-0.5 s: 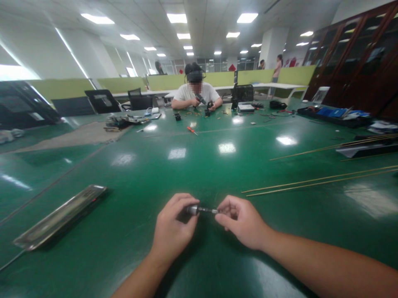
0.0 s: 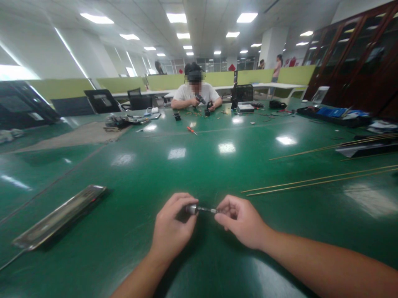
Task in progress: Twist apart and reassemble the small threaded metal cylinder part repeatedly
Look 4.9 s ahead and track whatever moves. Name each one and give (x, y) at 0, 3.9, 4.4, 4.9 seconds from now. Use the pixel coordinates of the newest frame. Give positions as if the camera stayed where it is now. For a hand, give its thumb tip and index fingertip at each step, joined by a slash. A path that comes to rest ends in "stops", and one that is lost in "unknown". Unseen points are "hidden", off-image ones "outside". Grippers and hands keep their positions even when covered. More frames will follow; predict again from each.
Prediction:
right hand: (216, 218)/(218, 215) (208, 254)/(203, 244) (208, 254)/(203, 245) (214, 228)/(206, 216)

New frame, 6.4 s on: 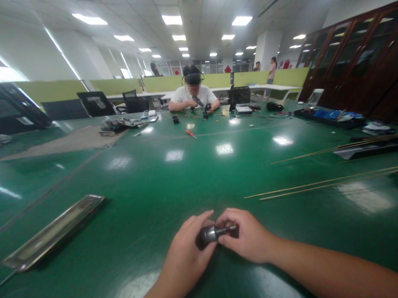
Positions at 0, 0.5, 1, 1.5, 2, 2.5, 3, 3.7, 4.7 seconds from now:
left hand: (210, 239)/(214, 214) (211, 235)/(214, 213) (212, 236)/(216, 213) (213, 237)/(215, 213) (212, 237)/(215, 228) (212, 235)/(215, 228) (212, 238)/(214, 232) (212, 238)/(214, 230) (210, 236)/(210, 224)
right hand: (223, 240)/(217, 233) (223, 238)/(217, 231) (224, 239)/(219, 233) (222, 236)/(220, 236) (221, 236)/(220, 234) (220, 235)/(222, 234) (220, 237)/(222, 235) (220, 236)/(222, 234) (222, 231)/(223, 229)

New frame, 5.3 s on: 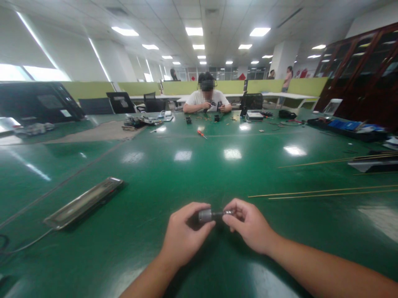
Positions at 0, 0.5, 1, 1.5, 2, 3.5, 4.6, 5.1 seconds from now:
metal cylinder with threaded shaft: (208, 215) (207, 214) (207, 213) (206, 213) (205, 212) (201, 208) hidden hidden
small metal coil spring: (227, 213) (227, 213) (227, 212) (228, 211) (228, 211) (228, 211) (221, 217) (220, 217)
left hand: (211, 221)/(211, 210) (211, 220)/(211, 209) (210, 219)/(210, 208) (208, 218)/(208, 207) (208, 217)/(208, 207) (205, 212)/(202, 203) unknown
right hand: (224, 218)/(225, 216) (224, 218)/(225, 216) (224, 217)/(225, 215) (224, 216)/(225, 214) (224, 216)/(225, 214) (224, 217)/(226, 213) (219, 224)/(218, 219) (219, 225)/(218, 220)

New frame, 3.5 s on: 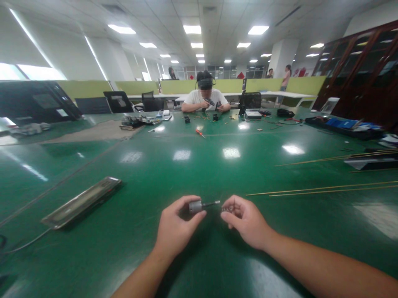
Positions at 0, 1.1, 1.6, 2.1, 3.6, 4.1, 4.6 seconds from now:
small metal coil spring: (226, 209) (218, 215) (217, 215) (214, 230) hidden hidden hidden
right hand: (221, 215)/(223, 211) (216, 222)/(216, 217) (216, 223)/(216, 218) (211, 239)/(209, 233) (211, 247)/(204, 227) stops

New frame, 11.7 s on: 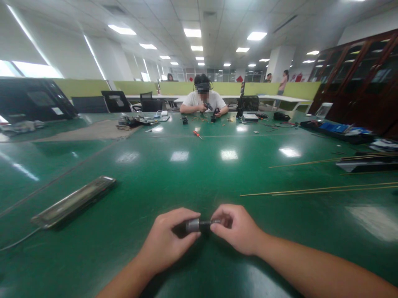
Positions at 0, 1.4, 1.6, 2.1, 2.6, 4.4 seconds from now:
metal cylinder with threaded shaft: (195, 224) (194, 223) (194, 223) (192, 222) (192, 222) (133, 193)
left hand: (197, 231)/(201, 220) (196, 228)/(199, 216) (196, 228)/(199, 216) (194, 228)/(197, 216) (193, 227)/(197, 214) (142, 198)/(139, 189)

